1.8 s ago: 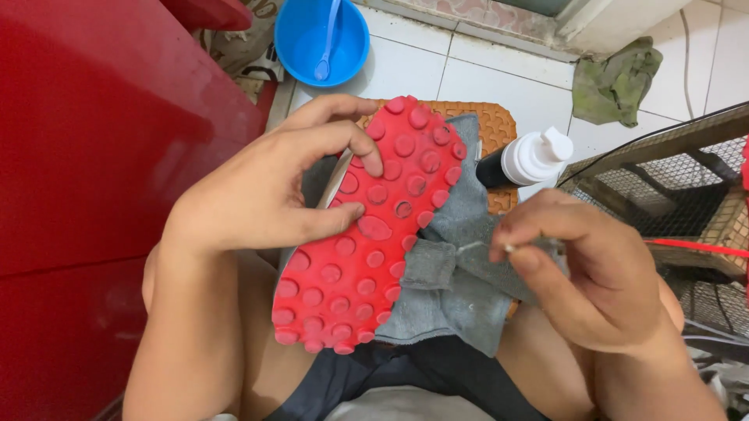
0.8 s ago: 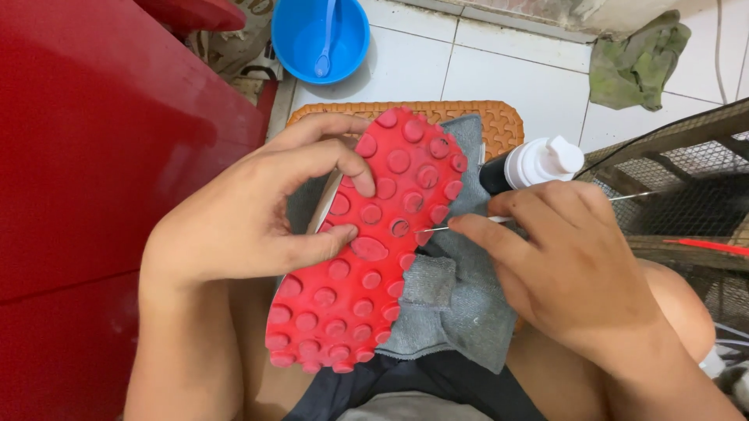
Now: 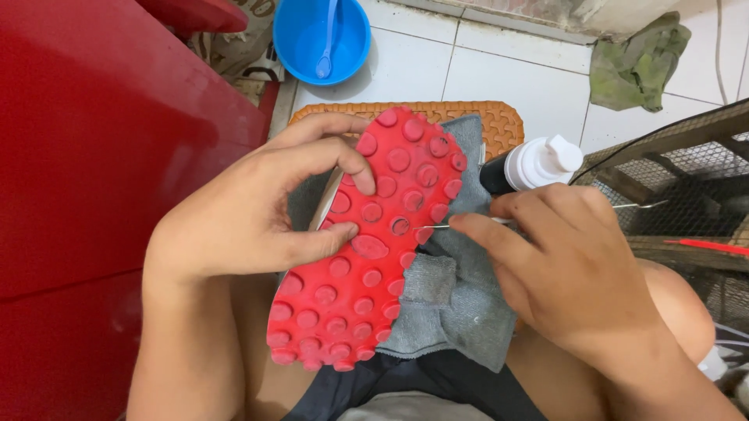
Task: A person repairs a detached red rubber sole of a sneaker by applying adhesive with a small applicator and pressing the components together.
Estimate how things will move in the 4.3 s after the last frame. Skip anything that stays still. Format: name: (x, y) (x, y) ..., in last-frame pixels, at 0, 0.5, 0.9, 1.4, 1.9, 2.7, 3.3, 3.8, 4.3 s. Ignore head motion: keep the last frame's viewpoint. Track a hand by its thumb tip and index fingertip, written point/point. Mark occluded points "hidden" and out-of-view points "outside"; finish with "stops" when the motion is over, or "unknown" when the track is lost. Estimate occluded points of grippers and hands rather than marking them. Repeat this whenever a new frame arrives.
sneaker with red studded sole: (366, 242) (367, 242) (364, 245) (359, 250) (354, 252) (364, 241) (370, 236) stops
double-ended metal pick tool: (542, 216) (539, 216) (540, 211) (533, 213) (525, 215) (537, 205) (535, 204) (533, 213) (545, 218)
left hand: (340, 243)/(361, 198) (342, 243)/(359, 199) (337, 243)/(357, 197) (337, 243)/(354, 196) (333, 232)/(346, 199) (336, 238)/(356, 194) (343, 233)/(364, 191) stops
right hand: (491, 243)/(455, 214) (488, 245)/(455, 212) (492, 233)/(460, 206) (481, 230)/(463, 212) (483, 226)/(459, 210) (486, 230)/(465, 205) (484, 228)/(459, 205) (481, 236)/(452, 216) (473, 241)/(454, 221)

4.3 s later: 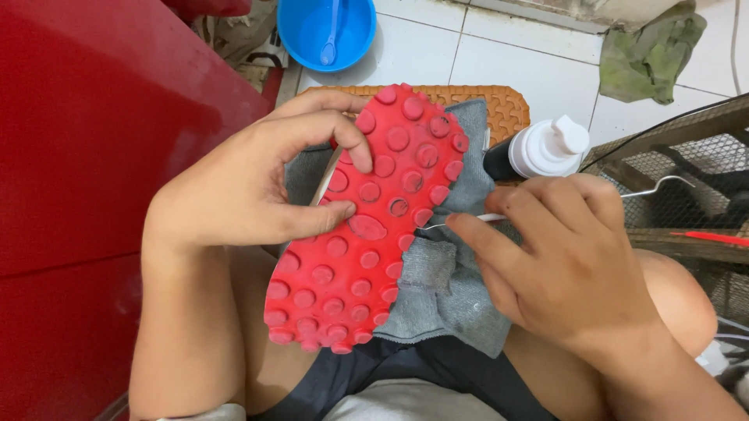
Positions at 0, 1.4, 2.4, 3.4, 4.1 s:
double-ended metal pick tool: (550, 208) (545, 202) (551, 203) (564, 206) (508, 215)
left hand: (339, 220)/(358, 174) (336, 222)/(356, 176) (339, 221)/(356, 177) (333, 221)/(352, 178) (324, 216)/(341, 173)
right hand: (475, 231)/(454, 211) (484, 226)/(456, 199) (489, 226)/(461, 195) (488, 224)/(471, 200) (497, 266)/(456, 206)

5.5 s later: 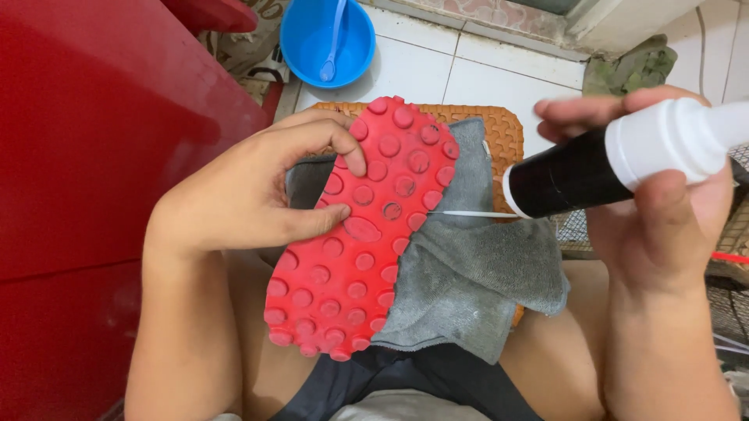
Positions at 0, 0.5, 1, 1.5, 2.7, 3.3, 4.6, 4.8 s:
double-ended metal pick tool: (491, 215) hidden hidden hidden (488, 216) (529, 250) (537, 223) (538, 223)
black bottle with white pump top: (620, 158) (488, 214) (467, 221) (468, 218) (492, 158) stops
right hand: (660, 183)/(631, 98) (460, 216)/(475, 194) (428, 226)/(472, 196) (436, 222)/(473, 195) (487, 221)/(491, 213) (532, 273)/(512, 248) (490, 241)/(452, 219) (486, 242)/(453, 221)

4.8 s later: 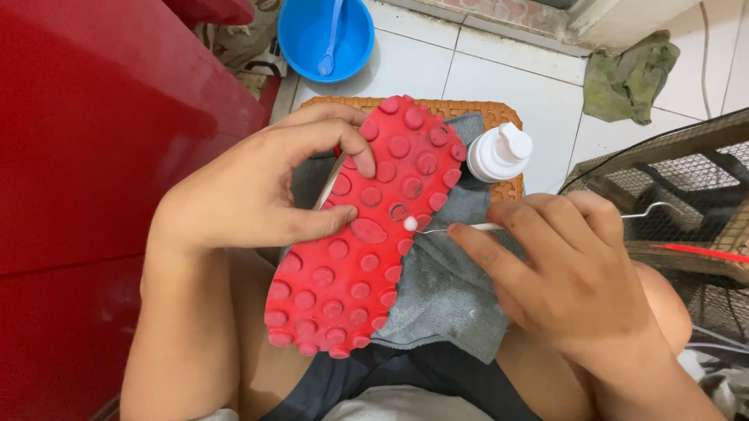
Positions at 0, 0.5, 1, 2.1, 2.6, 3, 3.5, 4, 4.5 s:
double-ended metal pick tool: (542, 222) (544, 224) (541, 219) (547, 209) (544, 212) (554, 211) (543, 211) stops
right hand: (488, 241)/(456, 219) (488, 246)/(460, 222) (491, 238)/(458, 214) (491, 238)/(466, 210) (493, 234)/(468, 205) (496, 230)/(474, 202) (489, 234)/(464, 203) (488, 230)/(469, 204) (490, 232)/(472, 205)

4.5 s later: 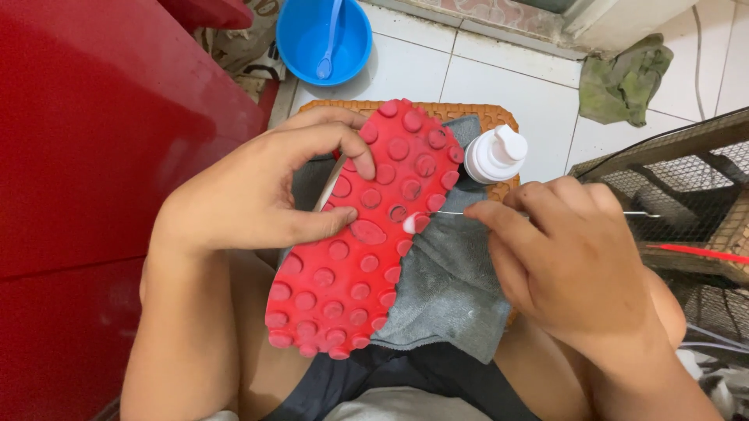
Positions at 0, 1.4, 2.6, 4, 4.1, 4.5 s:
double-ended metal pick tool: (547, 213) (541, 223) (536, 221) (549, 216) (545, 219) (537, 227)
right hand: (491, 231)/(473, 204) (473, 243)/(458, 220) (472, 239)/(455, 212) (490, 229)/(472, 207) (475, 234)/(461, 210) (469, 250)/(452, 222)

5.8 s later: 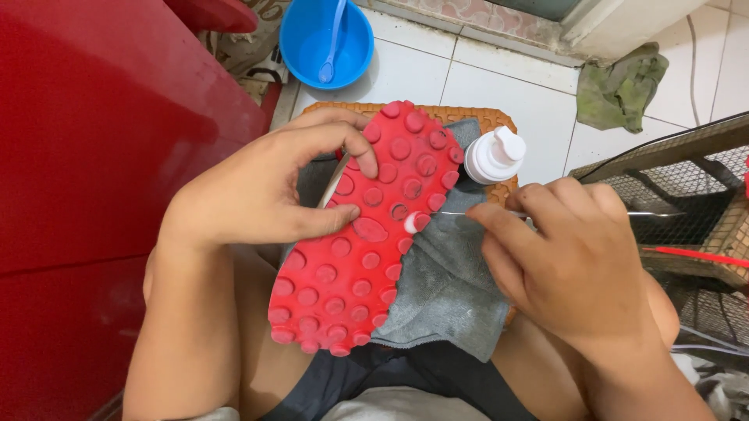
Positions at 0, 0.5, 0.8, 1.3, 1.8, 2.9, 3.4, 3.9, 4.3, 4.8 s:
double-ended metal pick tool: (556, 214) (548, 213) (539, 219) (537, 223) (537, 219) (554, 219) (554, 216) (531, 222) (537, 220) (553, 216)
right hand: (486, 228)/(476, 206) (482, 229)/(472, 205) (469, 239)/(454, 212) (469, 241)/(457, 216) (472, 240)/(456, 212) (485, 234)/(470, 209) (486, 228)/(471, 206) (463, 245)/(449, 224) (470, 241)/(453, 219) (485, 231)/(470, 208)

